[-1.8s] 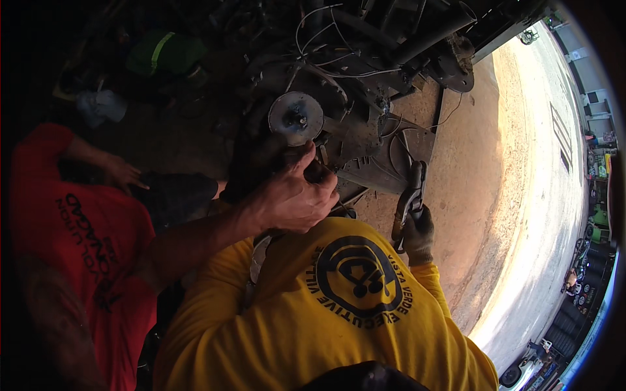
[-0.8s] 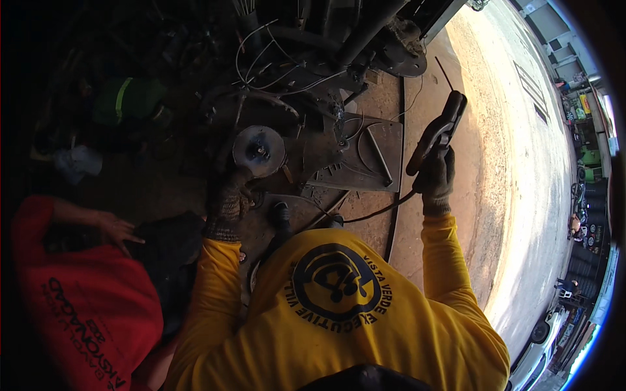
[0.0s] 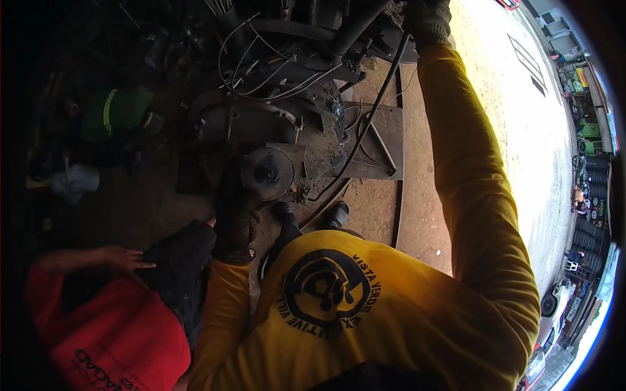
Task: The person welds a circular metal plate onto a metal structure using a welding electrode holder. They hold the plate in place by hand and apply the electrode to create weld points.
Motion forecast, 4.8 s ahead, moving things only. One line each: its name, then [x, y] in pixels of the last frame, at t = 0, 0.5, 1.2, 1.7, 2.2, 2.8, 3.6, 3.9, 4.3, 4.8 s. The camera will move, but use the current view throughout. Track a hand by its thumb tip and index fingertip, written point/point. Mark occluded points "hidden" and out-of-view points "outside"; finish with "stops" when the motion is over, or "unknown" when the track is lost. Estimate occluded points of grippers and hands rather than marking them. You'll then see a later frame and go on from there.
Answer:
circular metal plate with center stud: [267, 173] [270, 176] [269, 186] [268, 187] [275, 183] [302, 158] [296, 155] stops
metal chipping hammer: hidden hidden hidden [295, 77] [336, 87] [383, 165] [373, 164] [373, 167] [349, 171] [352, 172]
left hand: [260, 189]/[248, 155] [262, 191]/[251, 158] [262, 198]/[244, 170] [258, 201]/[248, 167] [263, 204]/[251, 166] [313, 198]/[309, 180] [300, 177]/[292, 164] stops
right hand: outside [349, 65]/[364, 52] [308, 78]/[299, 71] [327, 76]/[308, 64] [390, 144]/[354, 116] [380, 200]/[369, 192] [368, 192]/[354, 191] [360, 198]/[347, 197] stops

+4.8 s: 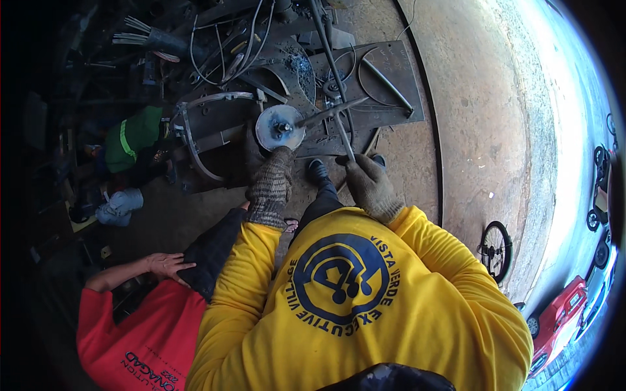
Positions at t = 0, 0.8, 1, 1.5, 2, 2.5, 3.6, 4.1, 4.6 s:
circular metal plate with center stud: [280, 128] [282, 124] [282, 124] [282, 124] [283, 124] [283, 123] [289, 120] stops
metal chipping hammer: [341, 128] [365, 112] [375, 107] [365, 116] [351, 117] [342, 121] [336, 146] [333, 138] [325, 129]
left hand: [293, 149]/[286, 139] [290, 150]/[282, 140] [289, 149]/[280, 140] [286, 144]/[277, 136] [283, 144]/[273, 136] [283, 148]/[247, 115] [309, 138]/[266, 103] [309, 138]/[265, 101] [316, 138]/[267, 100]
right hand: [354, 159]/[345, 162] [364, 147]/[353, 146] [373, 140]/[361, 141] [354, 157]/[348, 159] [358, 151]/[351, 153] [351, 156]/[347, 157] [353, 169]/[349, 144] [350, 162]/[346, 137] [350, 160]/[346, 133]

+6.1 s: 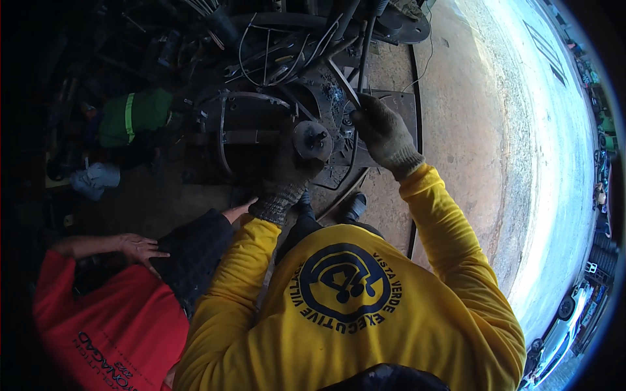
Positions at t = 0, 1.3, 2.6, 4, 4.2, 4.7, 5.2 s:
circular metal plate with center stud: [312, 142] [316, 141] [308, 126] [307, 135] [310, 135] [308, 140] [308, 141]
welding electrode holder: hidden hidden [427, 188] [360, 184] [359, 183] [368, 186] [364, 186]
left hand: [325, 162]/[298, 121] [324, 164]/[296, 122] [304, 142]/[296, 111] [323, 161]/[299, 121] [329, 160]/[301, 120] [323, 165]/[294, 128] [322, 165]/[296, 132]
right hand: [353, 115]/[353, 99] outside [418, 208]/[426, 192] [366, 211]/[377, 180] [366, 211]/[378, 179] [374, 213]/[386, 183] [374, 214]/[381, 185]

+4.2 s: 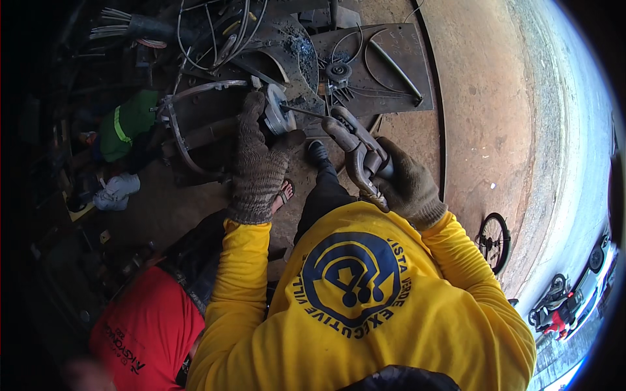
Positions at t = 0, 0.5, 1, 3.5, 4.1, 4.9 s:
left hand: [310, 135]/[264, 94] [307, 140]/[260, 105] [307, 139]/[264, 108] [298, 134]/[268, 98] [293, 143]/[274, 111] [297, 137]/[261, 99]

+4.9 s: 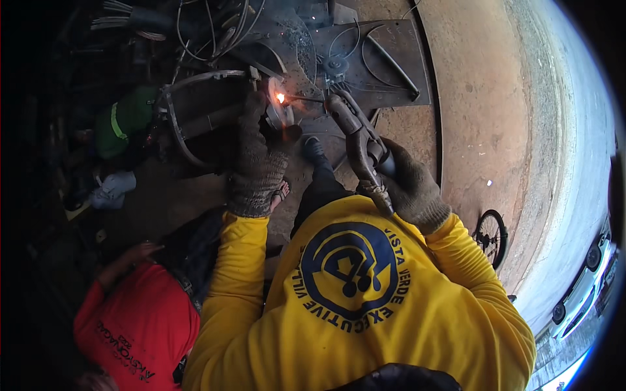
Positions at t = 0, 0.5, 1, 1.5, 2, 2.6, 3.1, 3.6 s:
circular metal plate with center stud: [279, 104] [278, 105] [280, 104] [280, 103] [278, 102] [278, 98] [271, 99] [270, 93]
welding electrode holder: [359, 145] [356, 144] [374, 133] [357, 143] [353, 144] [382, 131] [388, 135] [374, 137]
left hand: [298, 131]/[263, 94] [294, 130]/[264, 98] [301, 128]/[264, 88] [299, 132]/[261, 97] [285, 140]/[266, 116] [296, 119]/[261, 84] [255, 98]/[247, 75] [279, 120]/[251, 67]
right hand: [374, 181]/[379, 143] [371, 180]/[374, 142] [380, 168]/[388, 131] [373, 179]/[376, 141] [367, 183]/[367, 144] [383, 166]/[394, 133] [389, 168]/[400, 134] [378, 173]/[386, 137]

